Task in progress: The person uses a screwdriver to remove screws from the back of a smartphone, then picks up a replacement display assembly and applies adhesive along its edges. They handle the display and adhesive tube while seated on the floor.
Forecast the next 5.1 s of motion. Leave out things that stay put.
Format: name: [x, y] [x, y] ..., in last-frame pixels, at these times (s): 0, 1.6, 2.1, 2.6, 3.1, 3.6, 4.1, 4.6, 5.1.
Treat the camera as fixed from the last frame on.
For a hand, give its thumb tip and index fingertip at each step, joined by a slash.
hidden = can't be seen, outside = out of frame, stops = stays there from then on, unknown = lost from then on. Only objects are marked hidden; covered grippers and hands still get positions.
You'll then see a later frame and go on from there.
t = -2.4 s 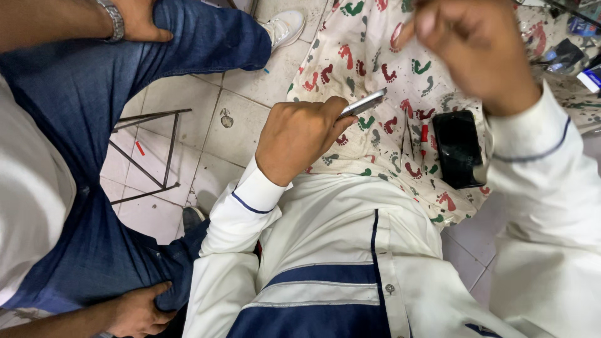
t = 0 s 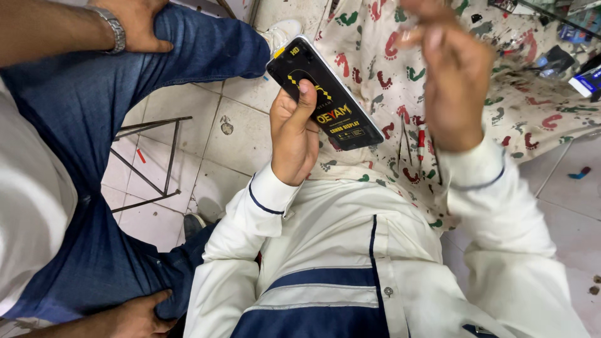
smartphone with black and yellow OEYAM display film: [325, 95] [374, 103] [356, 100] [342, 78] [337, 112] [338, 133] [354, 133] [384, 140] [354, 154]
left hand: [306, 83]/[318, 74] [369, 151]/[377, 133] [366, 146]/[369, 116] [358, 130]/[349, 86] [360, 135]/[360, 115] [370, 151]/[370, 139] [367, 158]/[372, 131] [365, 155]/[365, 135] [346, 151]/[348, 129]
right hand: [431, 24]/[406, 10] outside/[449, 47] unknown

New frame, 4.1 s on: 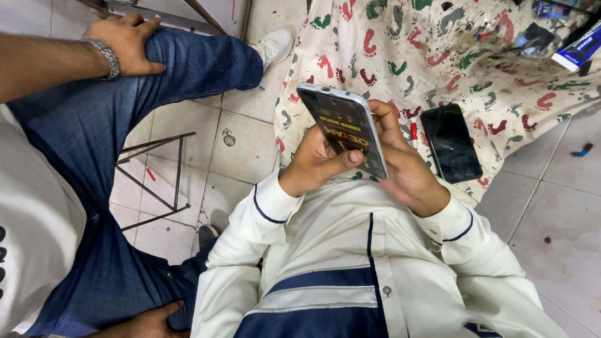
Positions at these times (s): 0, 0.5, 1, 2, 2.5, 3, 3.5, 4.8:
smartphone with black and yellow OEYAM display film: [346, 131] [377, 136] [346, 153] [352, 125] [350, 127] [342, 129] [346, 127] [343, 132]
left hand: [359, 155]/[363, 128] [360, 153]/[358, 133] [338, 151]/[338, 128] [288, 100]/[375, 86] [287, 101]/[375, 88] [283, 98]/[376, 97] [283, 100]/[373, 92] [283, 102]/[376, 105]
right hand: [373, 147]/[368, 110] [412, 135]/[435, 83] [369, 183]/[363, 147] [362, 201]/[373, 181] [368, 207]/[380, 191] [382, 194]/[392, 185] [359, 207]/[367, 186] [358, 209]/[366, 189]

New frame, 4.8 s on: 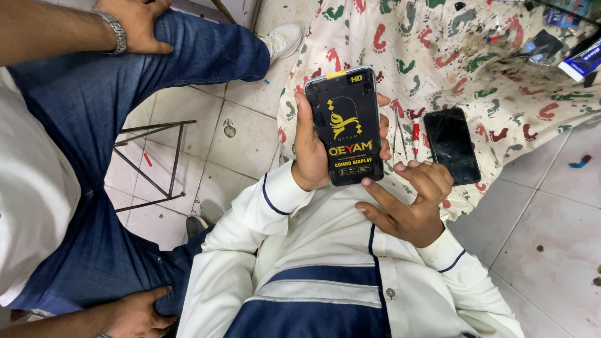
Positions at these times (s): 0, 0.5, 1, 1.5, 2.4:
smartphone with black and yellow OEYAM display film: [347, 128] [353, 126] [355, 126] [358, 128] [108, 83]
left hand: [288, 93]/[381, 102] [297, 92]/[386, 95] [296, 93]/[387, 97] [303, 99]/[386, 99] [61, 117]/[62, 39]
right hand: [355, 207]/[364, 187] [355, 206]/[363, 187] [360, 214]/[373, 189] [341, 195]/[358, 162] [391, 183]/[411, 159]

